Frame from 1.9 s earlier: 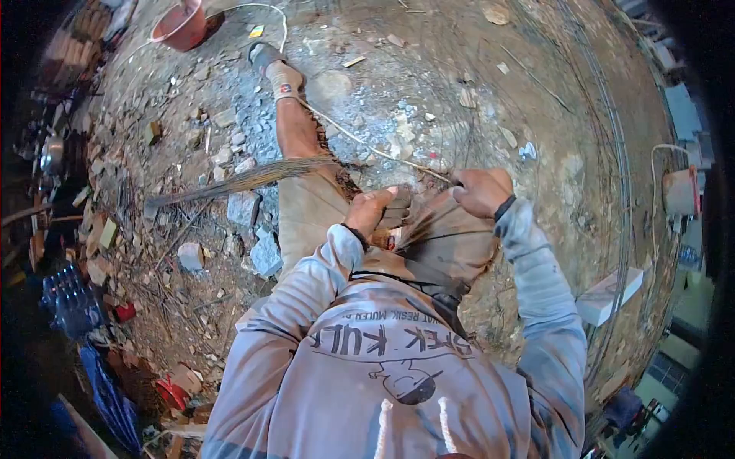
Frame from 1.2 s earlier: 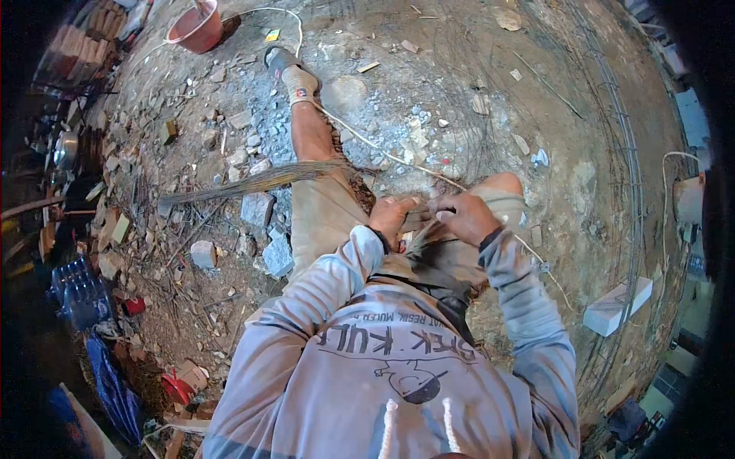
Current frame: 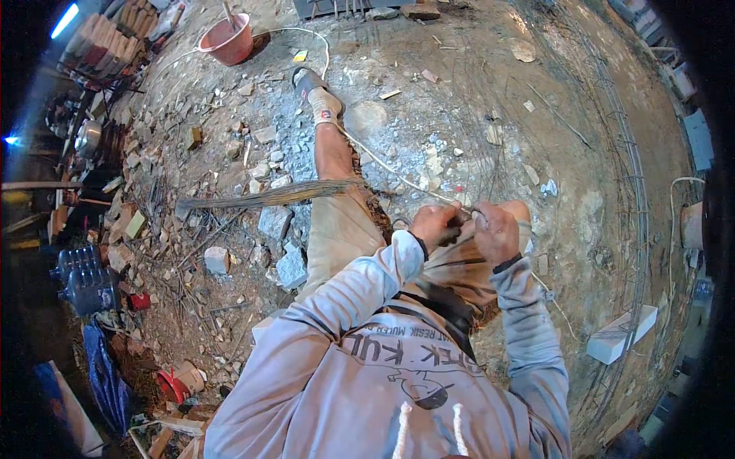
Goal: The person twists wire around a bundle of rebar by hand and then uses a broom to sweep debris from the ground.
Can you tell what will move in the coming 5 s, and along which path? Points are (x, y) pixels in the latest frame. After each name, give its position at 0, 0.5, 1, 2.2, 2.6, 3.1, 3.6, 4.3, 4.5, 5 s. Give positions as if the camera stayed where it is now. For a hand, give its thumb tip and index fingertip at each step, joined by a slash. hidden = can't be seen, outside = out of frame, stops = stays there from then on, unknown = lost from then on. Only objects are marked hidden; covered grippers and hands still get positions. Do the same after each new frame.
thin tie wire strand: (467, 210) (522, 190) (675, 125) hidden (370, 198) (380, 199) (394, 190) (384, 212) (363, 191) (364, 228)
left hand: (454, 202)/(462, 212) (492, 194)/(483, 176) (641, 66)/(621, 149) unknown
right hand: (480, 216)/(479, 212) (534, 191)/(534, 184) unknown

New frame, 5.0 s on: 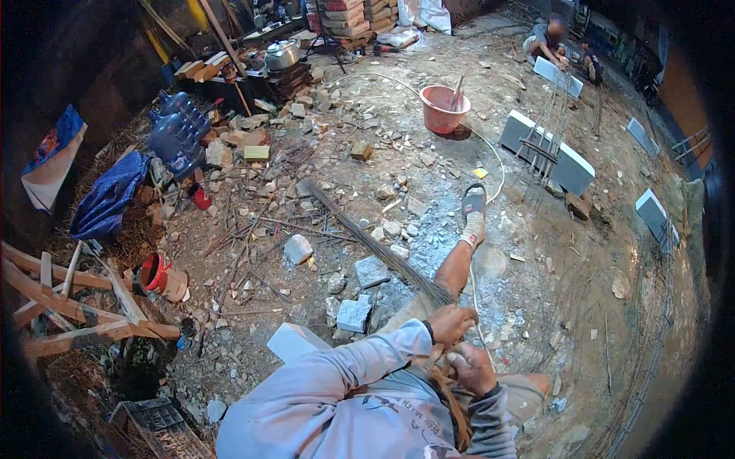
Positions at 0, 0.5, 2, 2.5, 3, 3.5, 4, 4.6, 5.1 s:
thin tie wire strand: (462, 341) hidden (469, 337) (478, 324) (506, 302) (493, 302) (483, 320) (501, 293) (479, 300)
left hand: (471, 321)/(474, 317) (463, 310)/(464, 306) (483, 318)/(485, 313) (480, 305)/(482, 301) (494, 291)/(494, 289) (484, 288)/(483, 288) (481, 301)/(477, 297) (484, 269)/(481, 264) (475, 273)/(472, 268)
right hand: (452, 356)/(453, 355) (473, 343)/(475, 333) (462, 354)/(463, 354) (476, 335)/(479, 331) (505, 321)/(507, 321) (494, 323)/(499, 321) (485, 344)/(484, 345) (508, 320)/(507, 324) (476, 334)/(482, 332)

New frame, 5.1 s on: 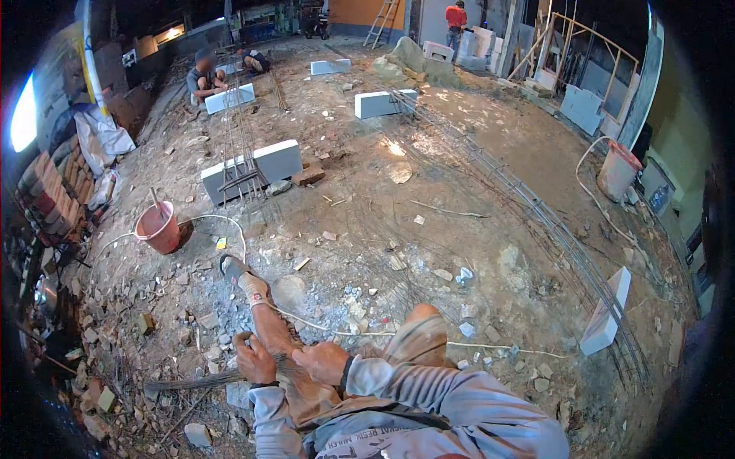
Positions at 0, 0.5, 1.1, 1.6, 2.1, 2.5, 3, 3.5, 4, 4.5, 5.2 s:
thin tie wire strand: (276, 348) (272, 333) (275, 340) (272, 350) (276, 368) (274, 388) (260, 369) (255, 362) (260, 334) (246, 366) (244, 361)
left hand: (251, 338)/(248, 336) (239, 333)/(237, 332) (231, 343)/(229, 340) (219, 352)/(218, 349) (210, 355)/(212, 355) (190, 355)/(199, 357) (162, 358)/(173, 363) (155, 368)/(160, 367) (173, 367)/(179, 367) (159, 367)/(162, 366) (149, 366)/(158, 369)
right hand: (305, 365)/(306, 360) (300, 348)/(308, 345) (320, 352)/(325, 350) (336, 350)/(336, 347) (351, 380)/(350, 381) (364, 422)/(367, 419) (358, 386)/(360, 383) (356, 358)/(358, 359) (351, 311)/(354, 310) (342, 369)/(342, 371) (338, 355)/(336, 362)

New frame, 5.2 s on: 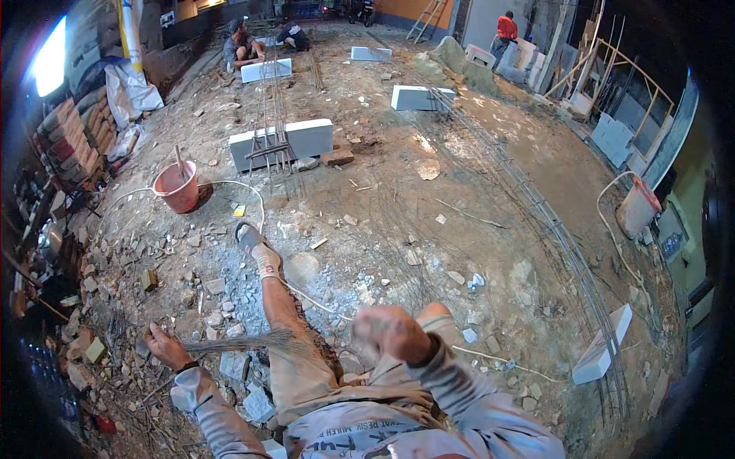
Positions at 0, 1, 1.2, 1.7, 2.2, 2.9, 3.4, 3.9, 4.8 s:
thin tie wire strand: (253, 333) (266, 355) (269, 316) (254, 372) (255, 358) (259, 377) (264, 337) (272, 329) (274, 345)
left hand: (149, 324)/(157, 329) (134, 323)/(139, 324) (132, 323)/(138, 324) (118, 332)/(124, 332) (111, 321)/(113, 321) (108, 326)/(112, 329) (107, 328)/(110, 331) (107, 333)/(109, 337) (106, 332)/(104, 334)
right hand: (359, 340)/(354, 346) (402, 373)/(399, 379) (399, 314)/(399, 316) (399, 383)/(391, 381) (399, 389)/(390, 384) (417, 417)/(410, 415) (413, 349)/(412, 344) (427, 337)/(423, 332) (437, 341)/(432, 336)

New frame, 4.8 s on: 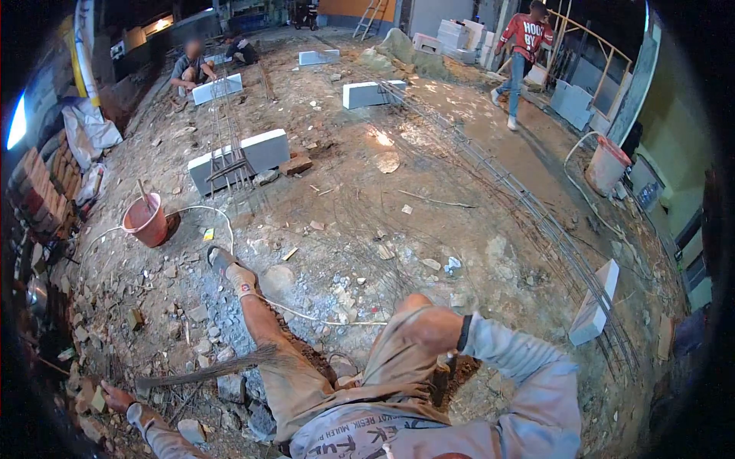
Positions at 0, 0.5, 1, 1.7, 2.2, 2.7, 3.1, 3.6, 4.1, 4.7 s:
thin tie wire strand: (260, 361) hidden hidden (262, 311) (323, 390) (331, 376) (339, 362) (368, 326) hidden hidden
left hand: (104, 377)/(103, 380) (107, 363)/(115, 370) (110, 309)/(107, 306) (125, 328)/(126, 332) (168, 414)/(175, 419) (167, 439)/(168, 447) (208, 406)/(212, 411) (232, 356)/(231, 354) (221, 285)/(209, 276) (262, 330)/(258, 323)
right hand: (415, 332)/(408, 328) (480, 269)/(476, 267) (503, 269)/(503, 265) (523, 207)/(524, 207) (527, 270)/(525, 268) (498, 244)/(498, 237) (505, 243)/(506, 244) (541, 244)/(540, 244) (464, 286)/(465, 289) (308, 315)/(307, 310)

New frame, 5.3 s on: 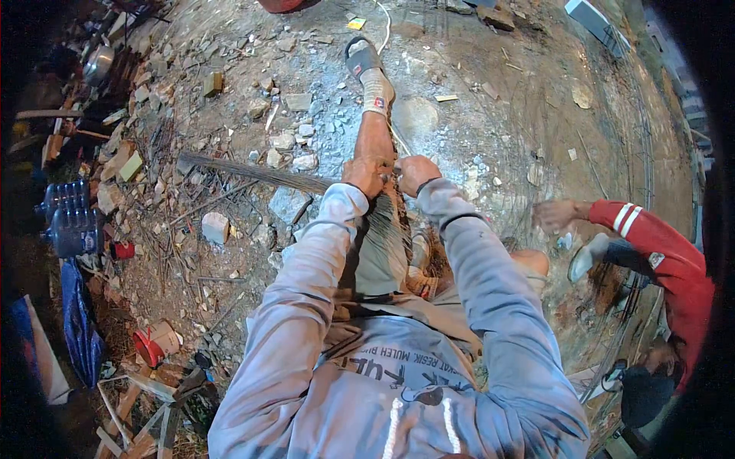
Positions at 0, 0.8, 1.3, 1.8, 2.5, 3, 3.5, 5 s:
thin tie wire strand: (389, 170) (453, 143) (636, 233) (498, 251) (463, 256) (471, 266) (475, 268) (493, 268)
left hand: (385, 174)/(386, 164) (421, 162)/(414, 134) (473, 186)/(469, 166) (492, 235)/(492, 230) (476, 247)/(478, 243) (478, 250)/(478, 243) (486, 241)/(483, 220) (500, 247)/(486, 245)
right hand: (401, 178)/(400, 169) (507, 143)/(503, 138) unknown

